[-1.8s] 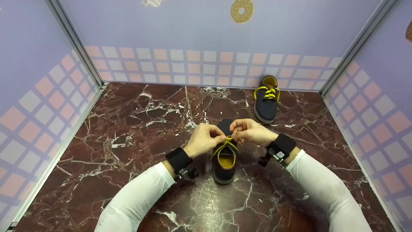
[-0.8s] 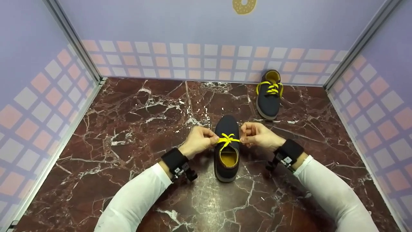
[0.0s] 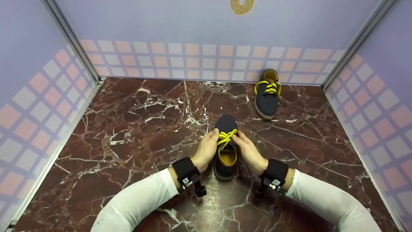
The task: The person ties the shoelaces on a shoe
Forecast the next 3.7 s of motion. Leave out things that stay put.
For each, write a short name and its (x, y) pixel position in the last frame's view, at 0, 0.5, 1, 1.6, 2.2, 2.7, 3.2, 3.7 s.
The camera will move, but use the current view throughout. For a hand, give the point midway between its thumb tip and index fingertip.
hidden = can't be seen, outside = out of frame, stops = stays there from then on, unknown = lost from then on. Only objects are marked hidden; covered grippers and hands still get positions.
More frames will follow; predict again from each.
dark shoe with yellow laces: (226, 148) (224, 142) (215, 133) (198, 116) (194, 110) stops
left hand: (217, 127) (212, 123) (204, 112) (181, 94) (182, 89) (182, 87) (184, 88) (187, 85)
right hand: (233, 131) (230, 125) (222, 115) (207, 97) (197, 90) (196, 89) (199, 89) (212, 86)

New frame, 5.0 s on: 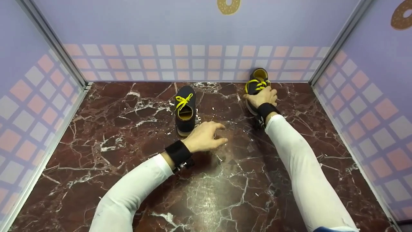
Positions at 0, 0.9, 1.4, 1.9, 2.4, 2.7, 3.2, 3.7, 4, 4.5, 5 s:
dark shoe with yellow laces: (257, 90) (258, 90) (256, 91) (250, 96) (245, 100) (239, 105) (233, 110) (230, 119) (230, 122) stops
left hand: (223, 132) (221, 142) (224, 142) (224, 140) (227, 129) (224, 122) (220, 114) (216, 109) (216, 111) (218, 117) (218, 123)
right hand: (254, 89) (255, 95) (255, 96) (250, 101) (246, 105) (243, 109) (242, 115) (240, 122) (240, 124) (236, 123) (244, 119)

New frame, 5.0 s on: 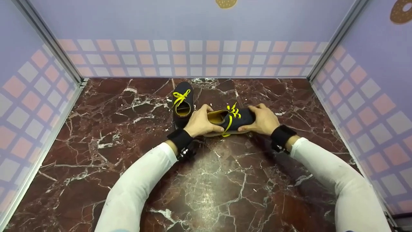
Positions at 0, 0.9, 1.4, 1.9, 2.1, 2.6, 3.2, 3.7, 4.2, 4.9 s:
dark shoe with yellow laces: (229, 120) (230, 122) (228, 130) (226, 135) (226, 136) (226, 137) (226, 138) (226, 138) (227, 140) (224, 145)
left hand: (216, 119) (231, 124) (227, 133) (226, 141) (225, 138) (218, 123) (219, 117) (224, 119) (223, 115) (226, 117)
right hand: (242, 115) (236, 107) (231, 118) (231, 122) (231, 123) (237, 133) (232, 121) (232, 116) (231, 108) (228, 112)

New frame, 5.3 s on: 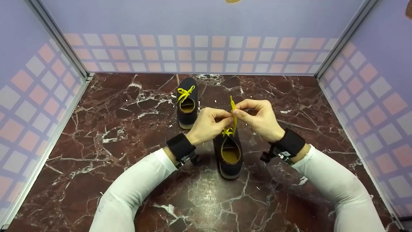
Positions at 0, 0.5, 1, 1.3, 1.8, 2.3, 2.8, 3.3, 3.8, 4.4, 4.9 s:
left hand: (232, 118) (233, 122) (229, 119) (229, 119) (228, 117) (227, 117) (228, 117) (227, 118) (224, 101) (221, 101) (212, 119)
right hand: (231, 110) (228, 107) (231, 109) (237, 118) (231, 122) (227, 127) (226, 124) (226, 123) (233, 98) (243, 98) (245, 128)

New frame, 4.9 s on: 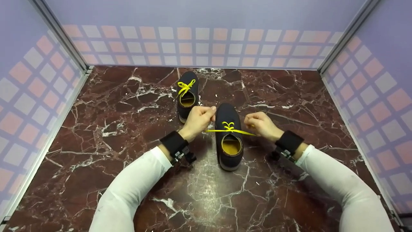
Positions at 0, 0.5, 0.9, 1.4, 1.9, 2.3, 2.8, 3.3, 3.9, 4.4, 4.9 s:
left hand: (212, 114) (222, 122) (220, 131) (220, 133) (224, 130) (228, 125) (229, 121) stops
right hand: (246, 123) (236, 127) (235, 126) (237, 128) (237, 129) (238, 130) (238, 130) (241, 131) (236, 107) (213, 103) (223, 111)

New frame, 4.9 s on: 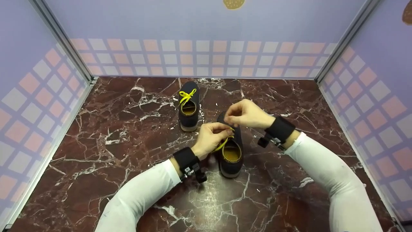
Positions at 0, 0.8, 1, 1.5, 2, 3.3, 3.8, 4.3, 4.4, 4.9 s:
left hand: (230, 128) (224, 125) (219, 125) (217, 126) (221, 129) (238, 137) (232, 137) (228, 127) stops
right hand: (223, 118) (229, 127) (229, 127) (229, 128) (228, 128) (229, 127) (229, 126) (228, 126) (228, 126) (232, 129)

